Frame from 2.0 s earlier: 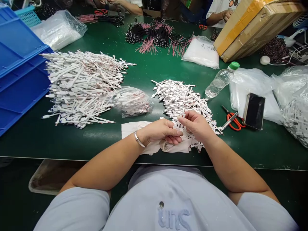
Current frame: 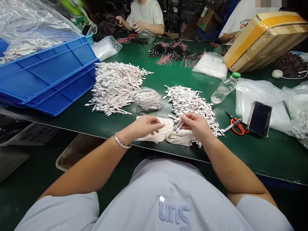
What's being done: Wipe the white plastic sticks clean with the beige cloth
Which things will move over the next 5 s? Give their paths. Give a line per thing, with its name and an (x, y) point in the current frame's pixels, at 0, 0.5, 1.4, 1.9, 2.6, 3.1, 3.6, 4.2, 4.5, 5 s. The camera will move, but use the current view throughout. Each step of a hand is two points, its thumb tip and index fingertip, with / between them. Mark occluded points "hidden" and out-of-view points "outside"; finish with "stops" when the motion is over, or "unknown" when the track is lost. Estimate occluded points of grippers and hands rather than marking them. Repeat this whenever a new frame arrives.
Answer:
crumpled beige cloth: (180, 138) (180, 138) (180, 138) (180, 138) (176, 137) (171, 132) (171, 141) (215, 123) (243, 80) (240, 97)
small bunch of white plastic sticks: (179, 124) (165, 129) (160, 131) (167, 131) (143, 91) hidden hidden hidden hidden hidden
clear plastic bottle with green cap: (224, 89) (224, 89) (224, 89) (224, 89) (224, 89) (224, 89) (224, 89) (224, 89) (224, 89) (233, 84)
left hand: (167, 126)/(161, 129) (161, 120)/(171, 123) (158, 120)/(160, 124) (165, 134)/(171, 132) (147, 93)/(144, 91) (166, 121)/(172, 113) (176, 134)/(172, 135) (177, 133)/(177, 132) (131, 124)/(131, 123) (131, 126)/(131, 125)
right hand: (180, 116)/(180, 119) (170, 141)/(164, 141) (168, 134)/(170, 135) (166, 134)/(171, 142) (173, 127)/(176, 132) (177, 124)/(177, 128) (177, 138)/(180, 145) (228, 97)/(226, 105) (243, 74)/(246, 73) (255, 76)/(249, 77)

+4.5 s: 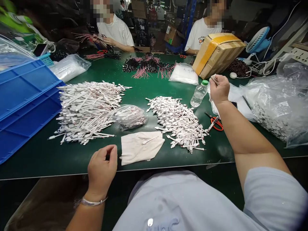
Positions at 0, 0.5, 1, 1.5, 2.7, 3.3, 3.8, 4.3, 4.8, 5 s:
crumpled beige cloth: (212, 85) (212, 98) (213, 77) (159, 117) (154, 133) (156, 133) (164, 132) (163, 129) (157, 138) (156, 138)
clear plastic bottle with green cap: (199, 94) (205, 89) (202, 91) stops
left hand: (116, 148)/(116, 146) (117, 149)/(116, 148) (117, 150)/(117, 149) (143, 145)/(146, 144) (143, 144)/(146, 144) (143, 144)/(145, 145) (143, 144)/(145, 142) (145, 146)/(145, 147) (144, 146)/(144, 149) (144, 146)/(143, 149)
right hand: (211, 80)/(213, 80) (220, 81)/(216, 82) (207, 81)/(212, 77) (168, 117)/(163, 120) (159, 136)/(153, 138) (162, 135)/(156, 137) (170, 132)/(163, 134) (169, 131)/(162, 131) (162, 141)/(155, 141) (162, 140)/(155, 141)

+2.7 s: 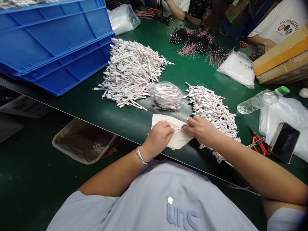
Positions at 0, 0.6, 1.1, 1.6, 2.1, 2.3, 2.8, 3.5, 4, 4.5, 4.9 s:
crumpled beige cloth: (187, 126) (187, 126) (197, 128) (196, 124) (185, 130) (184, 130) (211, 117) (236, 128) (235, 120) (247, 132) (247, 132)
single white plastic stick: (177, 129) (177, 129) (178, 128) (180, 132) (176, 133) (176, 133) (179, 131) (173, 99) (199, 91) hidden hidden
handful of white plastic sticks: hidden hidden hidden hidden hidden hidden hidden hidden hidden (214, 97) (215, 103)
left hand: (173, 132)/(175, 133) (173, 132)/(174, 134) (173, 133)/(175, 131) (176, 136)/(176, 136) (174, 135)/(172, 137) (174, 135)/(172, 137) (175, 135)/(174, 135) (174, 106)/(169, 108) (196, 95)/(193, 99) (208, 99)/(208, 100) (208, 100)/(204, 102)
right hand: (190, 130)/(182, 130) (193, 131)/(185, 130) (206, 133)/(195, 130) (203, 131)/(194, 127) (191, 137)/(183, 133) (191, 136)/(183, 133) (215, 123)/(211, 120) (243, 120)/(244, 118) (240, 120)/(238, 114) (238, 122)/(233, 118) (236, 123)/(229, 122)

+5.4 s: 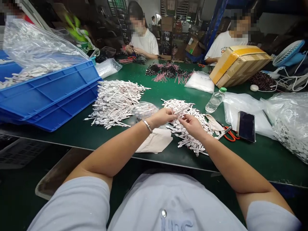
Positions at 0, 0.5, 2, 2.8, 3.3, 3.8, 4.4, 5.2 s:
handful of white plastic sticks: (178, 115) (160, 126) (156, 131) (155, 131) (155, 132) (155, 130) (156, 130) (163, 132)
left hand: (180, 118)/(175, 120) (163, 126)/(164, 129) (157, 133)/(160, 131) (159, 132)/(163, 128) (159, 131)/(162, 129) (158, 128)/(160, 127) (161, 129)/(163, 129) (168, 129)/(174, 127)
right hand: (179, 119)/(179, 120) (162, 127)/(164, 126) (158, 129)/(161, 130) (159, 133)/(158, 134) (160, 134)/(156, 132) (158, 135)/(159, 133) (161, 134)/(158, 136) (158, 141)/(156, 136)

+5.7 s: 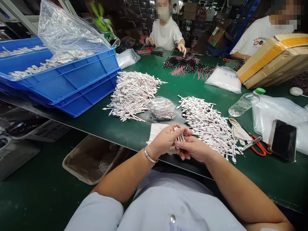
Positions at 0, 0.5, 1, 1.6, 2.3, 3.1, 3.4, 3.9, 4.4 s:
handful of white plastic sticks: (180, 135) (170, 136) (168, 138) (170, 139) (170, 138) (171, 137) (170, 138) (175, 141) (169, 138)
left hand: (186, 127)/(186, 130) (171, 123)/(171, 125) (169, 127)/(171, 128) (169, 128)/(172, 128) (169, 126)/(171, 126) (168, 128)/(172, 126) (167, 127)/(171, 126) (175, 130)/(178, 129) (166, 128)/(170, 126)
right hand: (175, 142)/(178, 150) (174, 141)/(177, 145) (178, 134)/(181, 140) (176, 136)/(182, 142) (172, 144)/(176, 148) (178, 135)/(181, 142) (177, 134)/(178, 137) (184, 127)/(182, 127) (180, 132)/(184, 135)

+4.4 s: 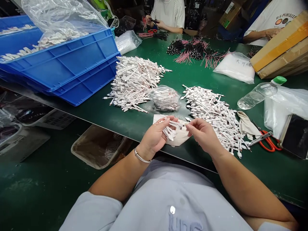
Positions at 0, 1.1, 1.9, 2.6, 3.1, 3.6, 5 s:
handful of white plastic sticks: (172, 130) (173, 129) (176, 127) (175, 128) (175, 127) (181, 136) (179, 128)
left hand: (170, 119)/(173, 117) (171, 120)/(175, 117) (172, 119)/(176, 115) (172, 118)/(175, 116) (171, 118)/(175, 115) (190, 147)/(196, 133) (183, 129)/(182, 128)
right hand: (185, 125)/(188, 127) (178, 131)/(180, 138) (176, 132)/(178, 141) (176, 132)/(177, 140) (174, 135)/(179, 144) (192, 120)/(172, 138) (178, 139)/(172, 142)

